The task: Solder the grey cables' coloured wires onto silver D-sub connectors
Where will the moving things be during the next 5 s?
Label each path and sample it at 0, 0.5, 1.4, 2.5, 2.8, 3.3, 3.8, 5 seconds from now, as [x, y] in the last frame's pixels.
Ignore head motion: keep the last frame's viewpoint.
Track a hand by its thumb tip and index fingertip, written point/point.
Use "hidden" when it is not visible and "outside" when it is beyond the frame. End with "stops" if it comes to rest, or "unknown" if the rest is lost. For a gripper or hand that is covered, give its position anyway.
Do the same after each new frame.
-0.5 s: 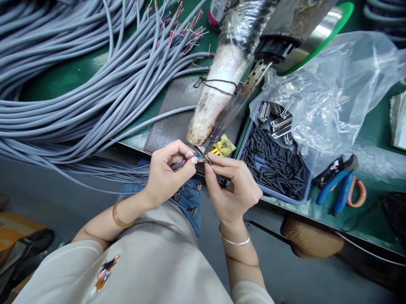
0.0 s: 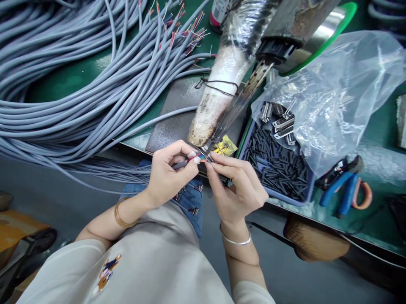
silver D-sub connector: [204, 155] [203, 155] [206, 164] [205, 155] [203, 153] [201, 155] [204, 154] [203, 166]
grey cable with coloured wires: [181, 165] [181, 164] [181, 172] [182, 161] [181, 162] [180, 164] [181, 161] [180, 175]
thin silver solder wire: hidden hidden hidden [224, 151] [223, 151] [223, 152] [224, 149] [233, 162]
left hand: [201, 160]/[192, 164] [201, 160]/[192, 163] [204, 175]/[190, 171] [202, 160]/[190, 161] [203, 160]/[189, 163] [201, 163]/[191, 164] [203, 160]/[192, 161] [202, 180]/[192, 175]

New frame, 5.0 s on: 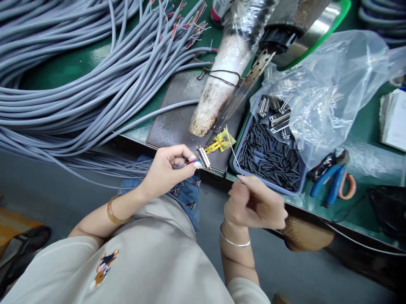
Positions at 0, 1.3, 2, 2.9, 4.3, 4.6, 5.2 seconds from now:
silver D-sub connector: [204, 157] [209, 157] [208, 164] [204, 157] [204, 148] stops
grey cable with coloured wires: [181, 165] [185, 164] [182, 172] [180, 163] [182, 157] [181, 153] [181, 152]
thin silver solder wire: [233, 152] hidden [243, 156] hidden [223, 144] [224, 141] [225, 139]
left hand: [203, 170]/[193, 166] [205, 166]/[200, 166] [200, 176]/[196, 174] [200, 166]/[191, 162] [202, 158]/[193, 158] [202, 155]/[192, 155] [199, 152]/[191, 153]
right hand: [232, 178]/[240, 175] [212, 162]/[215, 164] [235, 183]/[232, 181] unknown

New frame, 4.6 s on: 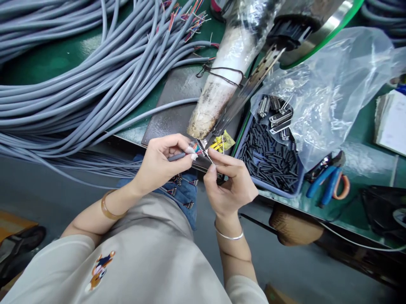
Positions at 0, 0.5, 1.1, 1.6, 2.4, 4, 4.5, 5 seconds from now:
silver D-sub connector: [203, 149] [203, 148] [202, 149] [201, 150] [203, 149] [195, 174] [196, 170] [204, 168]
grey cable with coloured wires: [178, 156] [178, 154] [178, 155] [177, 159] [179, 156] [169, 182] [169, 183] [172, 179]
thin silver solder wire: [223, 144] [224, 141] [224, 142] [220, 145] [220, 142] hidden hidden [259, 174]
left hand: [200, 158]/[190, 158] [197, 155]/[189, 156] [198, 157]/[190, 158] [195, 158]/[189, 160] [200, 155]/[191, 158] [184, 189]/[178, 182] [184, 185]/[178, 181] [189, 182]/[186, 173]

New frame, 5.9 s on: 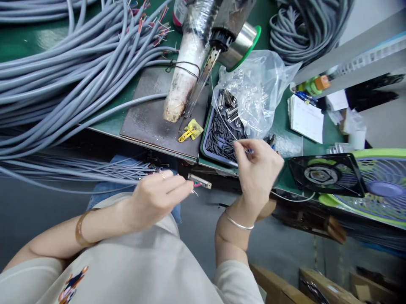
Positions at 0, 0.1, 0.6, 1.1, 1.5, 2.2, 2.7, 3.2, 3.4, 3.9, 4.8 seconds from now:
silver D-sub connector: [200, 181] [194, 212] [183, 163] [181, 161] [182, 154] [188, 163] [180, 157] [175, 142] [175, 135] [182, 145] [176, 138]
grey cable with coloured wires: [181, 183] [178, 200] [159, 162] [162, 163] [161, 165] [166, 165] [159, 165] [156, 152] [157, 146] [163, 152] [157, 146]
thin silver solder wire: [223, 121] [220, 119] [231, 133] [196, 136] [194, 136] [195, 134] [195, 139] [195, 133] [195, 128] [195, 129] [192, 130]
small black heat-shrink sleeve: hidden [234, 144] [256, 140] [190, 158] [179, 162] hidden hidden hidden hidden hidden hidden
left hand: [183, 185]/[184, 192] [186, 202]/[181, 209] [175, 163]/[173, 160] [177, 164]/[175, 165] [175, 166]/[177, 163] [174, 170]/[180, 175] [175, 166]/[167, 167] [173, 153]/[164, 154] [172, 146]/[165, 147] [177, 155]/[172, 158] [169, 147]/[170, 150]
right hand: [236, 143]/[233, 148] [227, 140]/[226, 143] [254, 141]/[256, 144] [196, 154]/[192, 160] [181, 158]/[183, 168] [190, 154]/[182, 147] [208, 158]/[201, 145] [181, 155]/[184, 158] [182, 150]/[185, 153] [188, 147]/[191, 150] [182, 152]/[182, 157]

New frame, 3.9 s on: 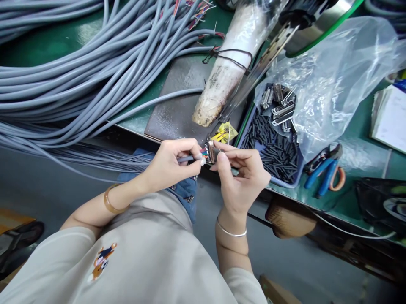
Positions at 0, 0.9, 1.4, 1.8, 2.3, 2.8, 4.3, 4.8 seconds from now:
silver D-sub connector: [210, 152] [203, 143] [207, 137] [210, 134] [206, 136] [208, 135] [200, 164] hidden
grey cable with coloured wires: [187, 158] [181, 151] [187, 143] [189, 139] [189, 142] [188, 141] [177, 167] [149, 178]
left hand: [202, 163]/[197, 165] [194, 153]/[195, 156] [196, 142]/[197, 148] [199, 138]/[200, 147] [198, 142]/[198, 149] [198, 138]/[199, 146] [192, 164]/[194, 168] [171, 137]/[172, 136]
right hand: [217, 154]/[219, 159] [208, 159]/[209, 166] [210, 151]/[212, 156] [211, 146]/[210, 148] [207, 148]/[210, 156] [208, 145]/[211, 146] unknown

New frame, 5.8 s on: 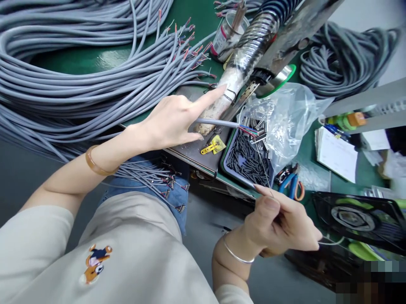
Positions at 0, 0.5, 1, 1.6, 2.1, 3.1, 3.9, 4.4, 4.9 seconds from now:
grey cable with coloured wires: [219, 122] [219, 108] [205, 123] [188, 164] [191, 163] [187, 166] stops
thin silver solder wire: [265, 169] [262, 165] [263, 166] [230, 152] [232, 151] [229, 147] [225, 145] stops
left hand: [204, 129]/[206, 102] [204, 132]/[225, 101] [206, 139]/[213, 101] [204, 167]/[201, 165] [202, 167]/[199, 165] [199, 170]/[199, 172] [201, 167]/[202, 170] [201, 168]/[201, 172] [202, 170]/[201, 175]
right hand: [267, 194]/[262, 182] [269, 196]/[263, 186] [273, 199]/[262, 187] [224, 169]/[216, 167] [207, 164]/[205, 164] [205, 167]/[203, 169] [205, 164]/[204, 166] [205, 165]/[204, 168] [204, 168]/[206, 171]

